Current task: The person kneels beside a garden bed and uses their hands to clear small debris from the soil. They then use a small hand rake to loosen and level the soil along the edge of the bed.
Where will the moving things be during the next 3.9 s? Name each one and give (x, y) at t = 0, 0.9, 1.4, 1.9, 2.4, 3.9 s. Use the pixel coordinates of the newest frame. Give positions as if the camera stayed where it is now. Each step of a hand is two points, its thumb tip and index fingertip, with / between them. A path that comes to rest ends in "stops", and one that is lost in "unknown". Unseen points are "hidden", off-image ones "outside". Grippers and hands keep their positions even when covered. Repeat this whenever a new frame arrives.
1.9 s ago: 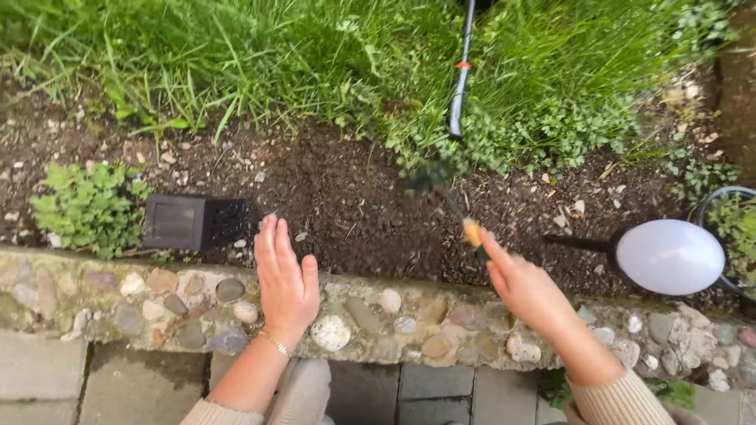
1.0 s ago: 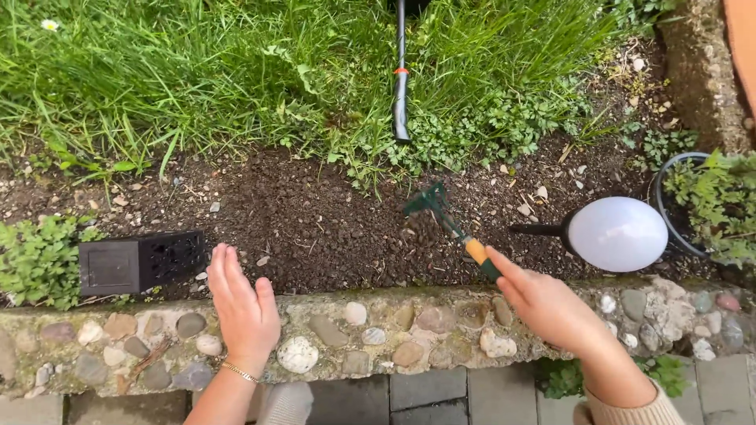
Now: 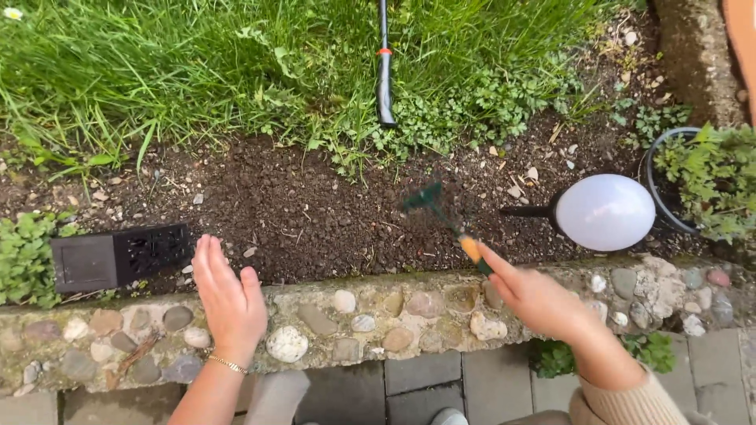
green hand rake with orange and green handle: (468, 246) (457, 261) (421, 231) (403, 240) (408, 243) (306, 239)
right hand: (496, 279)/(484, 245) (488, 291)/(468, 257) (457, 269)/(439, 235) (436, 272)/(423, 236) (439, 278)/(419, 236) (335, 263)/(332, 232)

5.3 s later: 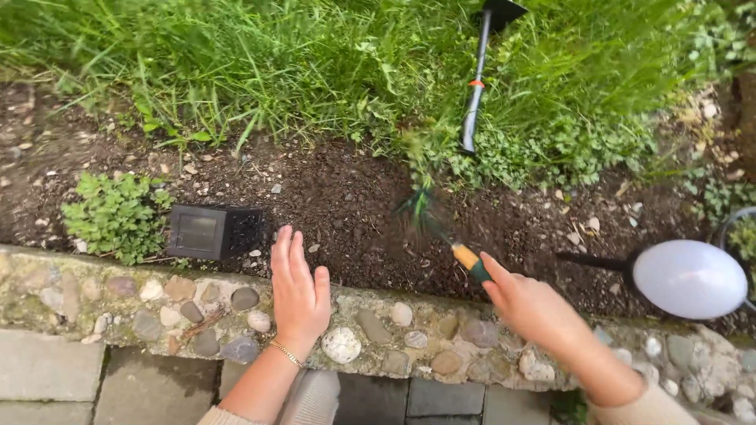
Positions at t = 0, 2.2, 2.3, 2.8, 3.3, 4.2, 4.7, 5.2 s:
green hand rake with orange and green handle: (463, 254) (553, 287) (564, 285) (548, 318) (543, 309) (493, 271) (476, 293) (457, 263)
right hand: (486, 285)/(481, 252) (565, 325)/(563, 297) (581, 324)/(579, 294) (572, 358)/(567, 319) (570, 344)/(560, 311) (518, 322)/(508, 281) (501, 326)/(490, 290) (482, 312)/(473, 272)

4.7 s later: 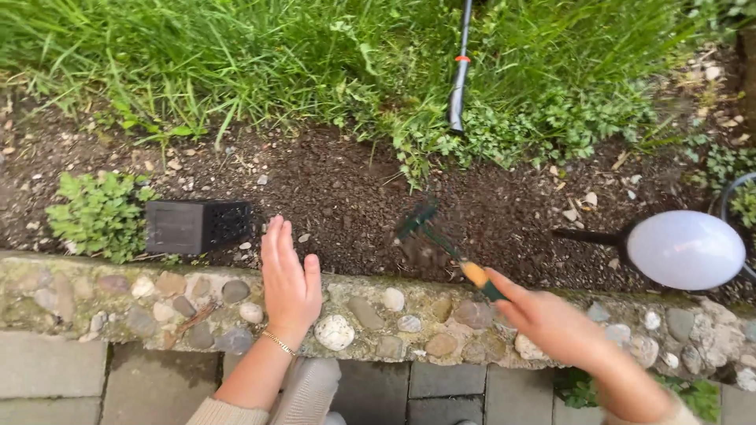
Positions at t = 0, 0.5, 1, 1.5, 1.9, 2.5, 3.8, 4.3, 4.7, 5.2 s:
green hand rake with orange and green handle: (472, 273) (452, 244) (425, 248) (422, 265) (420, 252) (363, 228) (352, 241) (374, 253) (413, 227) (455, 260)
left hand: (307, 256)/(286, 224) (307, 257)/(288, 225) (306, 257)/(286, 226) (306, 259)/(286, 228) (304, 259)/(286, 228) (298, 256)/(274, 224) (290, 263)/(264, 226) (296, 262)/(267, 227) (298, 264)/(271, 227) (299, 261)/(278, 225)
right hand: (498, 305)/(487, 269) (478, 292)/(468, 252) (450, 289)/(440, 253) (451, 291)/(436, 254) (451, 282)/(438, 248) (401, 259)/(382, 223) (379, 265)/(392, 260) (409, 266)/(412, 254) (443, 263)/(449, 245) (484, 286)/(491, 292)

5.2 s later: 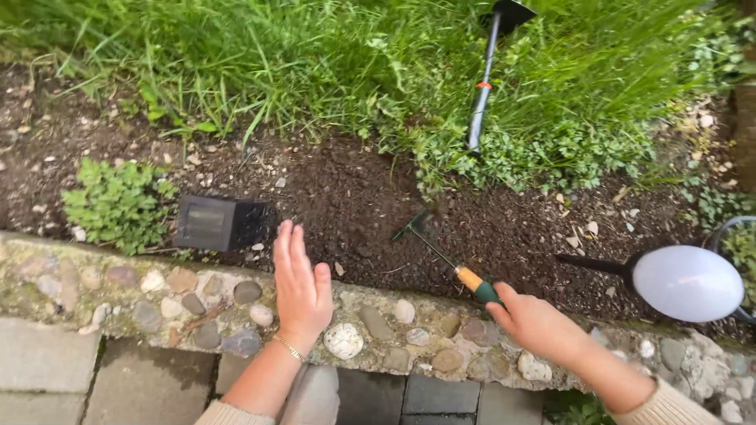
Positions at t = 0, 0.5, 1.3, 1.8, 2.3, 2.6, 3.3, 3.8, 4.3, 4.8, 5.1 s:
green hand rake with orange and green handle: (467, 276) (525, 266) (535, 276) (526, 260) (456, 247) (442, 254) (388, 247) (387, 244) (379, 240) (349, 196) (354, 213)
left hand: (319, 264)/(299, 228) (320, 265)/(298, 229) (331, 260)/(333, 245) (328, 264)/(330, 252) (324, 267)/(327, 254) (325, 270)/(325, 252) (319, 268)/(295, 235) stops
right hand: (494, 304)/(500, 310) (548, 305)/(547, 301) (555, 310)/(553, 315) (542, 301)/(542, 296) (474, 283)/(480, 288) (465, 290)/(470, 291) (411, 283)/(416, 263) (405, 275)/(417, 265) (396, 263)/(407, 257) (369, 231)/(381, 216) (374, 237)/(386, 224)

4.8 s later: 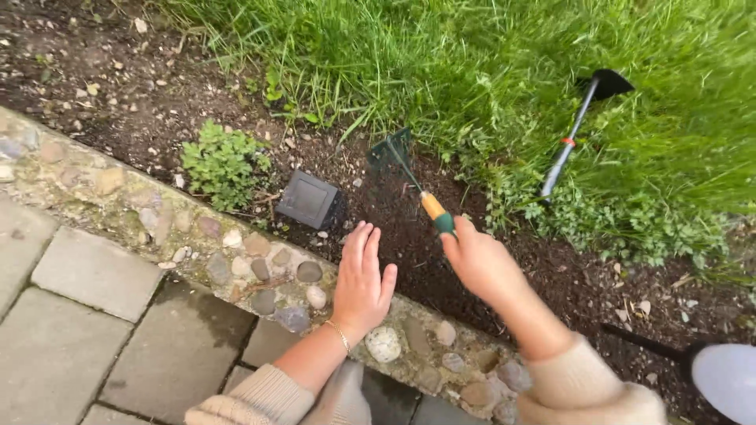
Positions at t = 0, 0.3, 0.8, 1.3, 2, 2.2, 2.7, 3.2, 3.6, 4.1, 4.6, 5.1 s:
green hand rake with orange and green handle: (431, 205) (433, 223) (468, 235) (493, 287) (572, 348) (587, 389) (572, 364) (546, 318) (552, 337) (540, 320) (544, 297) (545, 323)
right hand: (444, 243)/(454, 232) (449, 250)/(458, 240) (477, 275)/(487, 266) (513, 322)/(515, 323) (598, 396)/(591, 392) outside (595, 404)/(598, 391) (567, 357)/(571, 349) (570, 375)/(570, 364) (557, 357)/(557, 346) (553, 341)/(559, 330) (567, 363)/(565, 355)

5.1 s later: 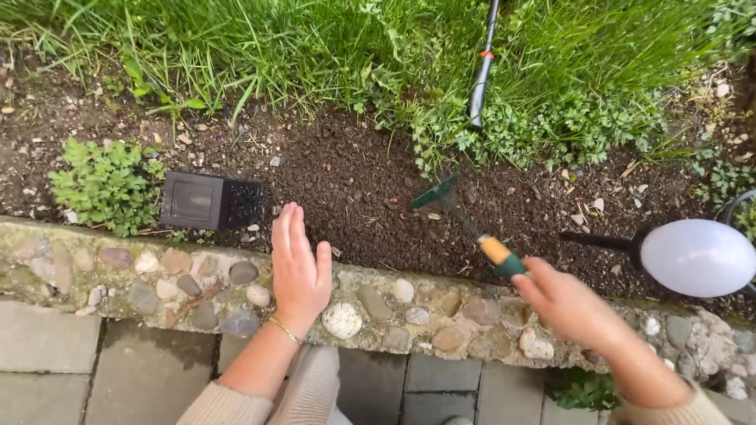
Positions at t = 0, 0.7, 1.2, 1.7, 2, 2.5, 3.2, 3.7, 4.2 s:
green hand rake with orange and green handle: (493, 248) (464, 217) (448, 245) (435, 216) (435, 214) (374, 237) (464, 248) (465, 245) (471, 228)
left hand: (322, 242)/(301, 208) (318, 238)/(297, 205) (319, 240)/(298, 207) (318, 239)/(295, 205) (316, 238)/(292, 204) (311, 241)/(285, 205) (316, 237)/(296, 203) (373, 275)/(324, 212) (363, 285)/(316, 216)
right hand: (518, 281)/(518, 273) (486, 261)/(486, 260) (472, 275)/(478, 274) (461, 260)/(465, 243) (459, 249)/(463, 234) (405, 267)/(410, 249) (490, 279)/(498, 277) (493, 274)/(498, 275) (507, 257)/(502, 249)

